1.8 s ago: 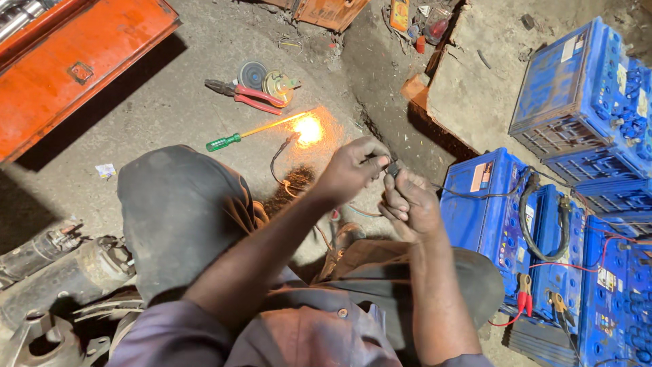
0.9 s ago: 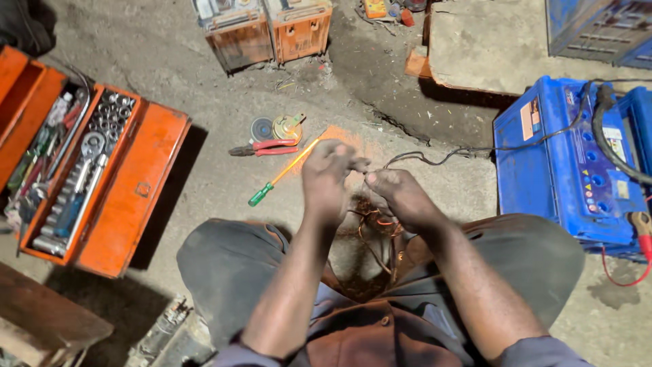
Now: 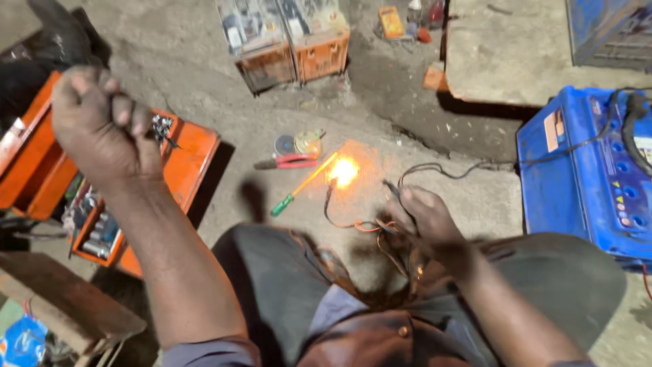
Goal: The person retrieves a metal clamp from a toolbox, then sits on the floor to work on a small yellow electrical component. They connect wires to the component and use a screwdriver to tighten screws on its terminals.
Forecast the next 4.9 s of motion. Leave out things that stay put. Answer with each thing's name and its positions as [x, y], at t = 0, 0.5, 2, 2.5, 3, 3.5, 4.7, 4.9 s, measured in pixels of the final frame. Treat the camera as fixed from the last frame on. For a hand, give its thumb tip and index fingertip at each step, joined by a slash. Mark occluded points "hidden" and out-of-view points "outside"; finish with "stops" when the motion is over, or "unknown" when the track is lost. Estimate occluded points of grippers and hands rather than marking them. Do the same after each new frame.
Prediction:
wire harness with test bulb: [379, 222] [377, 225] [366, 220] [364, 223] [364, 225] [373, 228] [388, 225] [392, 234]
strip of black electrical tape: [365, 180] [373, 184] [357, 185] [359, 195] [358, 194] [360, 193] [407, 219] [413, 225]
left hand: [98, 87]/[97, 74] [327, 129]/[321, 121] [357, 213]/[354, 188] [357, 218]/[353, 200] [349, 213]/[345, 197] [350, 212]/[355, 209] [380, 232]/[382, 226] [392, 238]/[390, 232]
right hand: [407, 194]/[400, 208] [370, 209]/[371, 204] [361, 199]/[357, 199] [365, 206]/[364, 210] [362, 206]/[361, 209] [375, 191]/[369, 178] [398, 206]/[406, 216] [408, 211]/[408, 217]

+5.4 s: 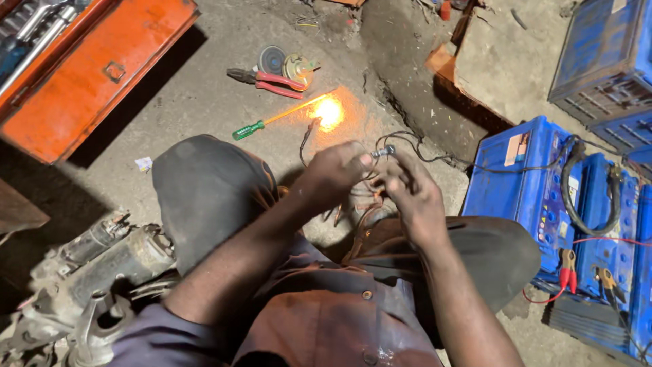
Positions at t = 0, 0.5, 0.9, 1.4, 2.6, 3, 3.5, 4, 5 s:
wire harness with test bulb: [369, 171] [378, 178] [380, 174] [371, 170] [360, 177] [366, 167] [379, 156] [384, 165] [372, 168]
strip of black electrical tape: [385, 152] [397, 177] [405, 171] [418, 167] [403, 186] [421, 159] [424, 131] [453, 137] [388, 173]
left hand: [367, 157]/[365, 164] [378, 181]/[376, 174] [376, 187]/[379, 177] [371, 197]/[377, 196] [372, 207]/[378, 190] [376, 186]/[375, 181] [375, 167]/[375, 161] [395, 188]/[392, 195] [364, 179]/[371, 173]
right hand: [388, 186]/[389, 165] [399, 180]/[387, 186] [402, 169]/[405, 173] [449, 141]/[436, 151] [462, 138]/[452, 151] [517, 101]/[503, 113] [533, 67]/[521, 75] outside [404, 194]/[409, 200]

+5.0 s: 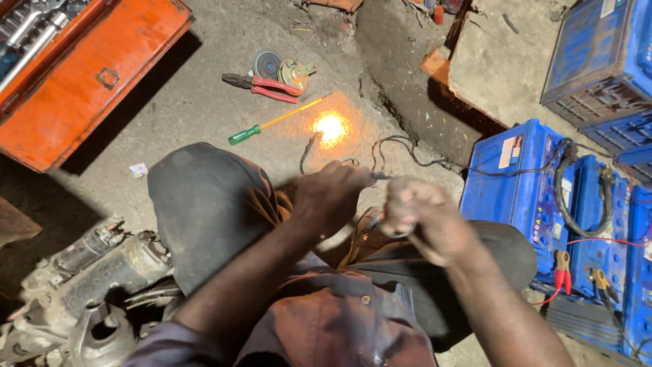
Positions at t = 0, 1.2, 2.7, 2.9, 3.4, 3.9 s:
wire harness with test bulb: [369, 173] [339, 180] [333, 168] [329, 165] [365, 157] [399, 170]
strip of black electrical tape: [385, 179] hidden [431, 199] stops
left hand: [361, 184]/[367, 179] [289, 128]/[291, 129] [259, 104]/[248, 99] [255, 97]/[247, 89] [280, 111]/[278, 92] [331, 137]/[328, 134]
right hand: [401, 200]/[406, 206] [384, 213]/[373, 216] [372, 177]/[374, 176] [386, 164]/[387, 160] [493, 71]/[493, 71] [443, 155]/[443, 149]

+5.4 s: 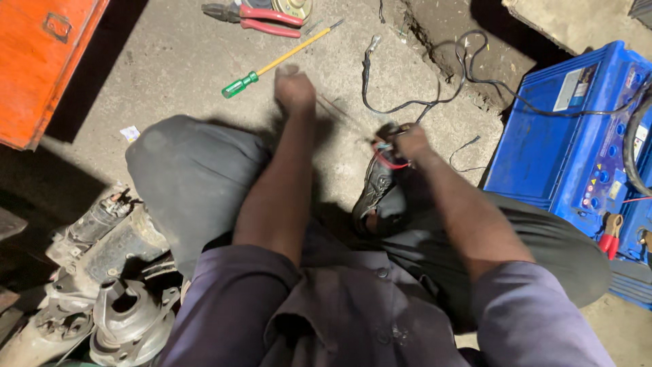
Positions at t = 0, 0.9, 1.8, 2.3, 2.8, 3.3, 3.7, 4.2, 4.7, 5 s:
wire harness with test bulb: [416, 117] [439, 107] [396, 99] [403, 108] [404, 103] [407, 112] [408, 114] [404, 124] [402, 113] [396, 105]
left hand: [297, 64]/[293, 55] [350, 131]/[349, 131] [325, 118]/[322, 118] [335, 122]/[335, 131] [345, 127]/[345, 124] [379, 144]/[392, 136] [375, 166]/[374, 168] [302, 85]/[303, 88] [304, 69]/[309, 71] [307, 81]/[303, 89]
right hand: [382, 137]/[387, 135] [410, 146]/[412, 150] [473, 102]/[479, 83] [357, 157]/[348, 148] [387, 134]/[396, 132] [404, 154]/[408, 151] [407, 163]/[407, 161] [422, 75]/[421, 78] [440, 77]/[439, 75] [428, 94]/[429, 100]

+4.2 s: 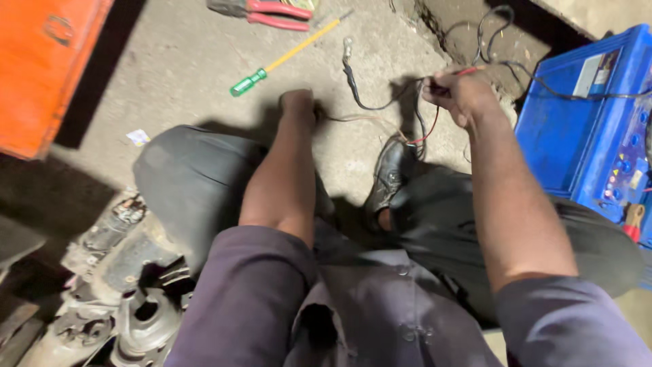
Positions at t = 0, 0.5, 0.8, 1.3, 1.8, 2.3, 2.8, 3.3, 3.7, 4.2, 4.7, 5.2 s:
wire harness with test bulb: [418, 117] [416, 106] [409, 97] [419, 100] [421, 91] [419, 96] [420, 92] [432, 78] [430, 101] [426, 107] [429, 106] [432, 114]
red-handled pliers: [261, 10] [261, 10] [261, 10] [261, 10] outside [218, 81] [227, 107] [227, 107] [227, 107] [227, 107] [227, 107] hidden
green-handled screwdriver: [290, 53] [290, 53] [290, 53] [290, 53] [290, 53] [245, 113] [260, 107] [280, 99] stops
round yellow horn: [298, 5] [298, 5] [298, 5] [298, 5] [298, 5] [298, 5] outside [315, 44] [331, 139] [324, 144] [322, 136] [324, 166]
left hand: [310, 79]/[311, 82] [313, 62]/[317, 64] [315, 75]/[310, 84] [350, 78]/[338, 91] [303, 44]/[300, 35] [260, 99]/[255, 90] outside [314, 23]/[312, 20] [348, 103]/[349, 103] [350, 106]/[342, 112] [337, 91]/[326, 94] [334, 116]/[321, 112]
right hand: [438, 66]/[437, 69] [456, 67]/[455, 65] [443, 85]/[443, 92] [340, 106]/[331, 122] [344, 102]/[341, 103] [351, 96]/[348, 109] [363, 106]/[362, 98] [386, 72]/[383, 63] [368, 130]/[362, 122] [368, 132]/[360, 126] [413, 138]/[390, 134] [379, 157]/[368, 159]

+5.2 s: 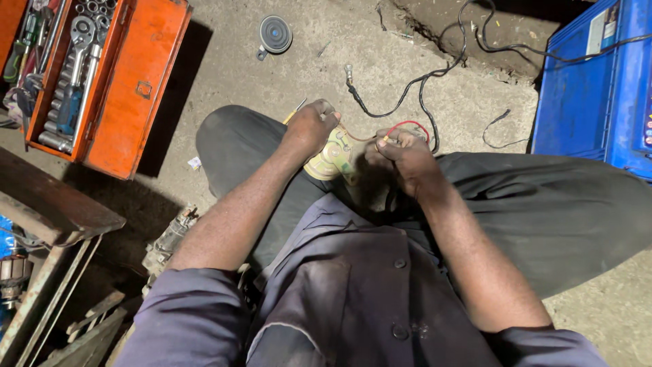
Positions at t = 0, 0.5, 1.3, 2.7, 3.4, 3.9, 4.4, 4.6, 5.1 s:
wire harness with test bulb: [422, 97] [423, 98] [423, 98] [421, 105] [424, 106] [426, 108] [426, 105] [425, 95] [426, 76]
green-handled screwdriver: [296, 110] [296, 110] [296, 110] [296, 110] [296, 110] [296, 110] [296, 110] [296, 110] [286, 125]
round yellow horn: [329, 155] [339, 154] [350, 153] [349, 185] [350, 186] [350, 186] [355, 168] [378, 133] [406, 102]
left hand: [337, 117]/[328, 117] [341, 120]/[336, 123] [349, 123]/[345, 124] [339, 160]/[345, 158] [343, 167]/[342, 160] [341, 163]/[341, 155] [358, 90]/[356, 98] [361, 110]/[361, 116] [279, 138]/[274, 136]
right hand: [379, 142]/[371, 146] [370, 143]/[365, 141] [372, 134]/[368, 141] [362, 168]/[365, 173] [357, 166]/[360, 168] [357, 167]/[358, 169] [371, 149]/[371, 155] [402, 120]/[396, 127] [440, 102]/[431, 105]

